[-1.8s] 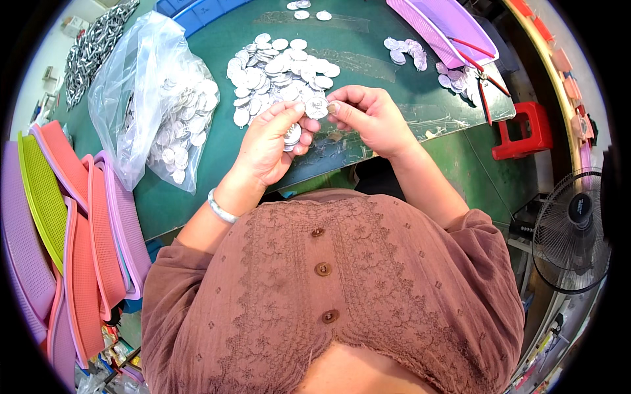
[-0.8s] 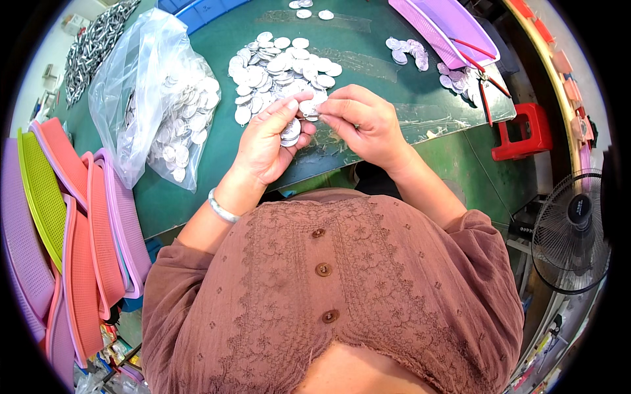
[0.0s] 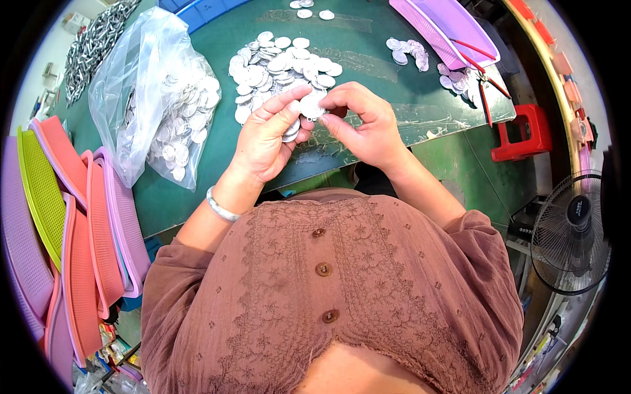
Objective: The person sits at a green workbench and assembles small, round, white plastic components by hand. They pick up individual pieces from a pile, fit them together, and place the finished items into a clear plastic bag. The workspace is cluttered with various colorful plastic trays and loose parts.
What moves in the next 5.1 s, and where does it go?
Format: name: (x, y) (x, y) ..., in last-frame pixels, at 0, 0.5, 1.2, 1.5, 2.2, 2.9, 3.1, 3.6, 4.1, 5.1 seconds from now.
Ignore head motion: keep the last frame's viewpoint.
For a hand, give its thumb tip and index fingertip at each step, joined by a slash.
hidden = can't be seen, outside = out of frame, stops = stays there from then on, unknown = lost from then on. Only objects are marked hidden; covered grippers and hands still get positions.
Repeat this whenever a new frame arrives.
stack of silver-white discs: (291, 130) (292, 133) (298, 140) hidden hidden (297, 141) (297, 142) (297, 142) (287, 139) (285, 127)
silver-white disc pendant: (312, 106) (308, 106) (315, 113) (316, 120) (317, 118) (320, 127) (321, 126) (319, 126) hidden hidden
silver-white disc pendant: hidden hidden hidden hidden hidden (339, 100) (339, 100) (339, 100) (341, 102) (316, 113)
left hand: (297, 105)/(308, 90) (303, 108)/(302, 104) (313, 116)/(313, 115) (310, 114)/(313, 113) (310, 112)/(313, 114) (308, 120)/(314, 119) (307, 120)/(315, 118) (309, 118)/(313, 116) (295, 119)/(305, 112) (310, 119)/(312, 116)
right hand: (327, 119)/(327, 105) (329, 112)/(322, 106) (331, 106)/(326, 105) (330, 113)/(327, 114) (328, 119)/(326, 118) (328, 121)/(328, 126) (330, 119)/(329, 125) (330, 116)/(329, 120) (347, 110)/(345, 93) (331, 118)/(327, 110)

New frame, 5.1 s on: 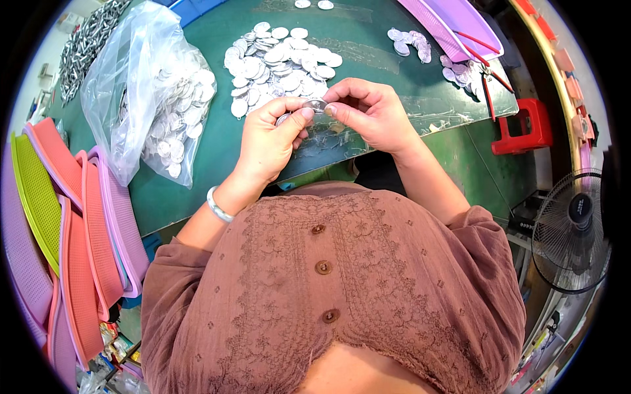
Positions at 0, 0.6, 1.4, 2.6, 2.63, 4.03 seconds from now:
stack of silver-white discs: (283, 120) (285, 137) (291, 125) hidden hidden hidden
silver-white disc pendant: (315, 105) (295, 121) hidden hidden hidden hidden
silver-white disc pendant: hidden hidden (313, 84) (309, 97) (309, 96) (302, 97)
left hand: (309, 112)/(311, 109) (295, 112)/(293, 114) (299, 99)/(304, 95) (294, 102)/(297, 96) (294, 101)/(296, 96) (294, 109)/(300, 92)
right hand: (331, 110)/(326, 102) (339, 84)/(336, 76) (328, 84)/(322, 80) (324, 97)/(320, 95) (323, 97)/(321, 95) (315, 105)/(313, 96)

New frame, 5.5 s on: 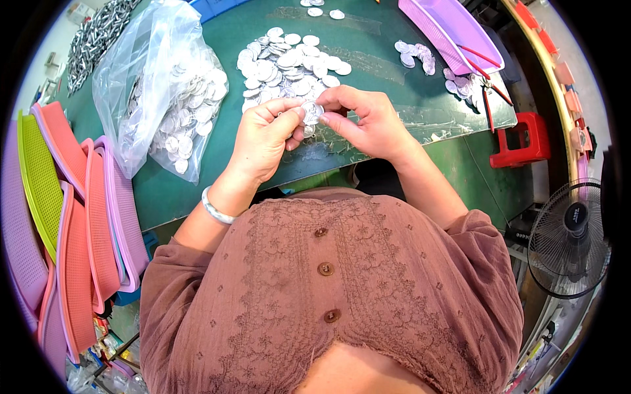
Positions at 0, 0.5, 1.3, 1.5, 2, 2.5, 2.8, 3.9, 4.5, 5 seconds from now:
stack of silver-white discs: hidden hidden (118, 113) (134, 83) (136, 87) hidden hidden hidden hidden hidden
silver-white disc pendant: hidden hidden hidden hidden hidden (331, 62) (340, 68) (330, 80) (314, 76) (281, 85)
left hand: (300, 110)/(309, 105) (302, 109)/(312, 101) (115, 89)/(124, 76) (134, 75)/(136, 70) (132, 70)/(130, 58) (257, 120)/(258, 112) (274, 118)/(274, 110) (320, 86)/(323, 74) (307, 82)/(310, 68) (274, 89)/(286, 83)
right hand: (326, 118)/(324, 103) (326, 117)/(324, 107) (366, 93)/(366, 88) (369, 96)/(369, 91) (366, 97)/(365, 90) (338, 71)/(336, 54) (343, 65)/(340, 59) (346, 88)/(342, 79) (331, 81)/(329, 74) (295, 88)/(290, 82)

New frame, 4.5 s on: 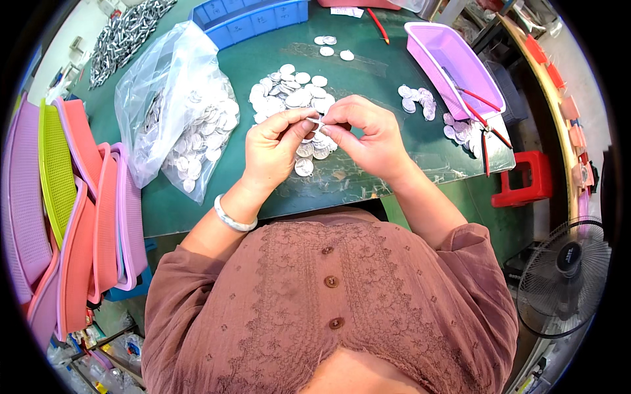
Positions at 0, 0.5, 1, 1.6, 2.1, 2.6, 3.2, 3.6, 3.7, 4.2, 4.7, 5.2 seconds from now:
silver-white disc pendant: (314, 121) (284, 127) (249, 148) (244, 162) (265, 158) (286, 151) (303, 159) (297, 150) (298, 151) (292, 141) (286, 131) (278, 130)
silver-white disc pendant: hidden hidden (346, 111) (346, 111) (346, 111) (346, 111) (346, 111) (351, 113) (348, 112) (332, 125) (367, 75) (369, 84)
left hand: (308, 126)/(312, 112) (278, 129)/(289, 125) (240, 143)/(252, 144) (234, 160)/(248, 158) (260, 164)/(267, 152) (284, 156)/(291, 150) (300, 147)/(305, 153) (298, 138)/(306, 138) (301, 137)/(309, 135) (319, 127)/(320, 125) (292, 117)/(298, 112) (281, 113)/(287, 110)
right hand: (329, 128)/(328, 122) (296, 131)/(293, 125) (257, 143)/(256, 138) (252, 157)/(250, 151) (278, 162)/(273, 155) (300, 157)/(297, 150) (353, 124)/(352, 113) (352, 117)/(353, 107) (350, 118)/(354, 111) (335, 125)/(339, 121) (372, 82)/(375, 79) (370, 88)/(372, 77)

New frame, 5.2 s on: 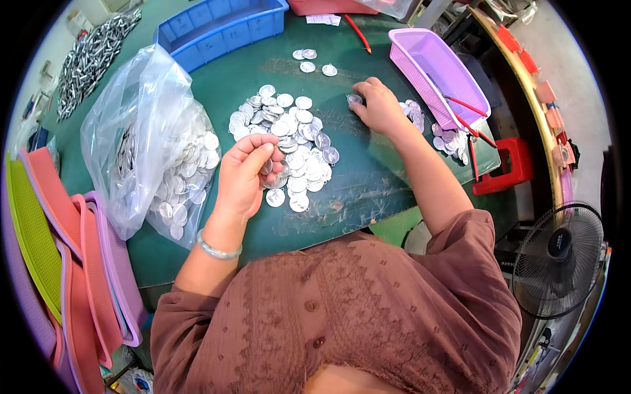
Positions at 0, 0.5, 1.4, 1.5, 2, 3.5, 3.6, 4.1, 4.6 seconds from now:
silver-white disc pendant: (354, 99) (330, 70) stops
silver-white disc pendant: hidden hidden (315, 106) (307, 117) (288, 148) (283, 143) (282, 143) (281, 141) (286, 141)
left hand: (268, 145)/(274, 142) (263, 145)/(270, 139) (275, 148)/(281, 142) (277, 146)/(283, 141) (275, 144)/(281, 143) (277, 148)/(280, 136) (275, 148)/(279, 135) (280, 152)/(283, 126) (280, 148)/(282, 138)
right hand: (355, 104)/(356, 92) (329, 74)/(329, 65) (314, 117)/(315, 101) (303, 129)/(308, 110) (299, 142)/(297, 137) (300, 150)/(296, 144) (299, 150)/(295, 144) (298, 151)/(295, 144) (308, 136)/(303, 130)

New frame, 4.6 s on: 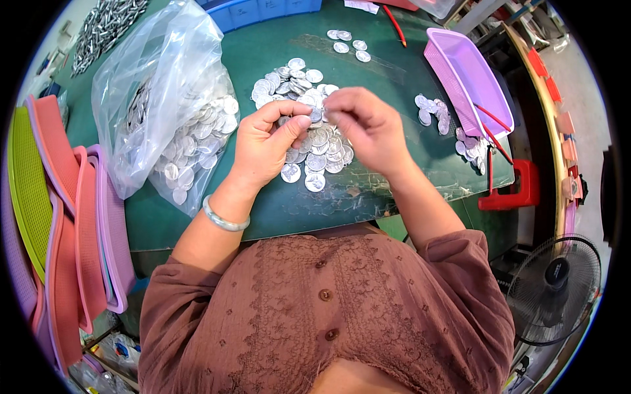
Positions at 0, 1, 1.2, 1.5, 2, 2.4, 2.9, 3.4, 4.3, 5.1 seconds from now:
silver-white disc pendant: hidden (322, 103) (317, 104) (311, 112) (311, 109) (310, 111) (310, 115) (309, 117) (290, 136) hidden
silver-white disc pendant: hidden hidden hidden hidden hidden hidden hidden hidden (335, 87) (317, 111)
right hand: (337, 114)/(333, 106) (331, 106)/(332, 100) (325, 113)/(328, 106) (321, 127)/(320, 119) (327, 116)/(328, 108) (326, 117)/(325, 109) (324, 120)/(323, 115) (325, 120)/(319, 116) (340, 89)/(342, 88) (325, 109)/(321, 106)

